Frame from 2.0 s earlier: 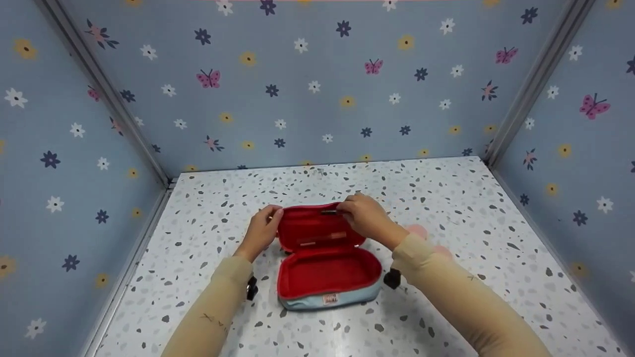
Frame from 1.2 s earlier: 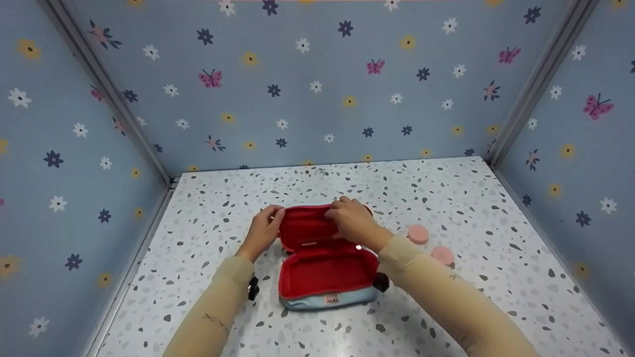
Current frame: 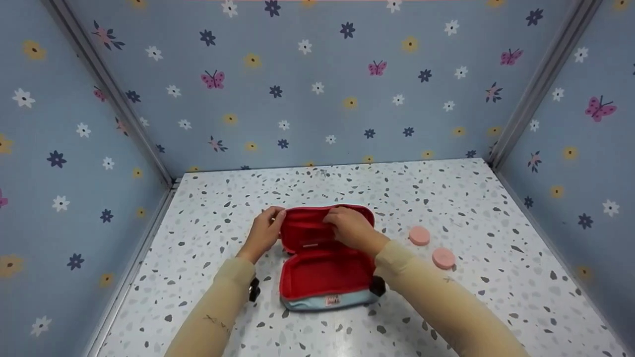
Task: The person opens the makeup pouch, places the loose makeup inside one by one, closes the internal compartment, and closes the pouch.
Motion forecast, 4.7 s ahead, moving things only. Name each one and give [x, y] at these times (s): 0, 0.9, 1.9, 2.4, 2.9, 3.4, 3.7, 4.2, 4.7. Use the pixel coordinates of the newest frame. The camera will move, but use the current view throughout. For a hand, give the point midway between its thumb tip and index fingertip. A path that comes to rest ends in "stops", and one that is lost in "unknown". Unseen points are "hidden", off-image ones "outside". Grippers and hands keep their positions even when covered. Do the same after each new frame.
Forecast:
right hand: [321, 220] [321, 224] [344, 215] [357, 217] [368, 219] [378, 230] [382, 239] [392, 248] [395, 254]

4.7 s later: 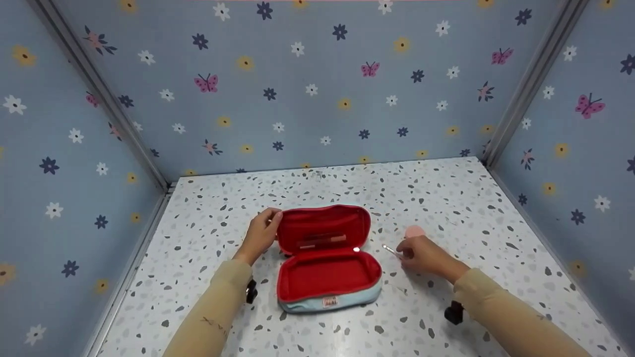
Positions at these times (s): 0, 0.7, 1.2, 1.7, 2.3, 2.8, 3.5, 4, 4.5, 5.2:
thin pink makeup brush: [399, 255] [399, 258] [398, 259] [399, 244] [392, 235] [386, 230] [371, 223] [360, 217] [350, 214] [335, 214]
right hand: [391, 254] [391, 258] [394, 258] [393, 242] [388, 234] [382, 228] [367, 220] [357, 214] [348, 211] [334, 209]

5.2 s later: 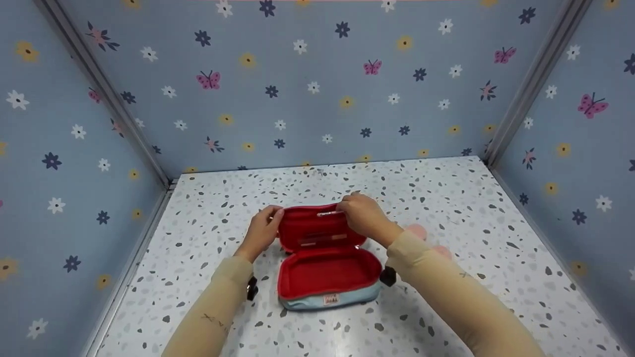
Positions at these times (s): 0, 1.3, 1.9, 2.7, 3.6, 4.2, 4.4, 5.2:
thin pink makeup brush: [336, 212] [318, 222] [318, 223] [319, 230] stops
right hand: [335, 206] [317, 218] [315, 218] [333, 212] [367, 211] [381, 215] [384, 217] [398, 219]

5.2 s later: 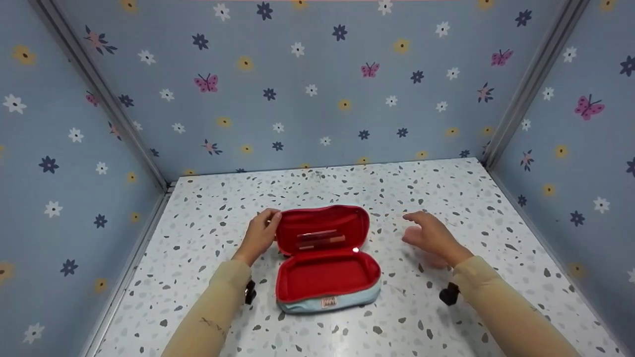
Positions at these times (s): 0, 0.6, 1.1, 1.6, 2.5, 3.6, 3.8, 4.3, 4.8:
round pink compact: [414, 235] [414, 235] [413, 234] [413, 232] [400, 232] [375, 239] [368, 241] [350, 246] [332, 255]
right hand: [396, 222] [401, 228] [401, 228] [402, 226] [388, 227] [361, 235] [355, 237] [337, 242] [318, 250]

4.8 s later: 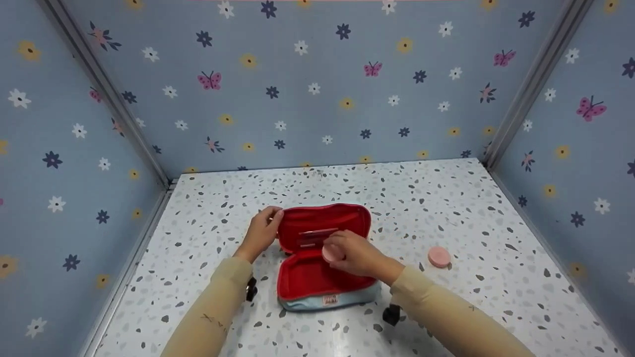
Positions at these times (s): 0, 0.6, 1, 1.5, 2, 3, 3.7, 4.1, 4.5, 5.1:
round pink compact: [333, 253] [315, 262] [311, 269] [312, 274] stops
right hand: [319, 248] [301, 259] [299, 266] [299, 271] [300, 270] [339, 242] [364, 235] [382, 235] [398, 239] [416, 243]

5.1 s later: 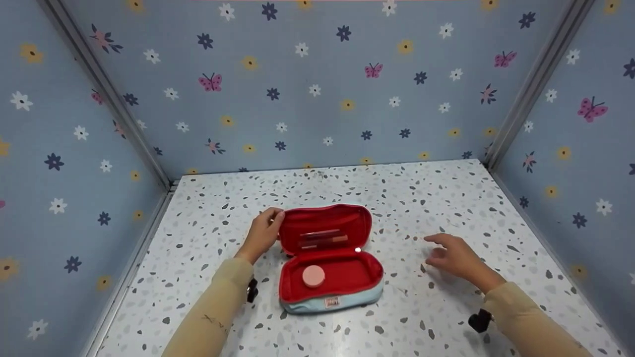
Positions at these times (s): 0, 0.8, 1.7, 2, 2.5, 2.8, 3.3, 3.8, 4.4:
round pink compact: [440, 258] [440, 257] [428, 249] [416, 246] [399, 245] [388, 246] [371, 252] [354, 260] [343, 272]
right hand: [418, 244] [425, 252] [413, 242] [401, 242] [385, 242] [373, 244] [357, 248] [340, 258] [329, 272]

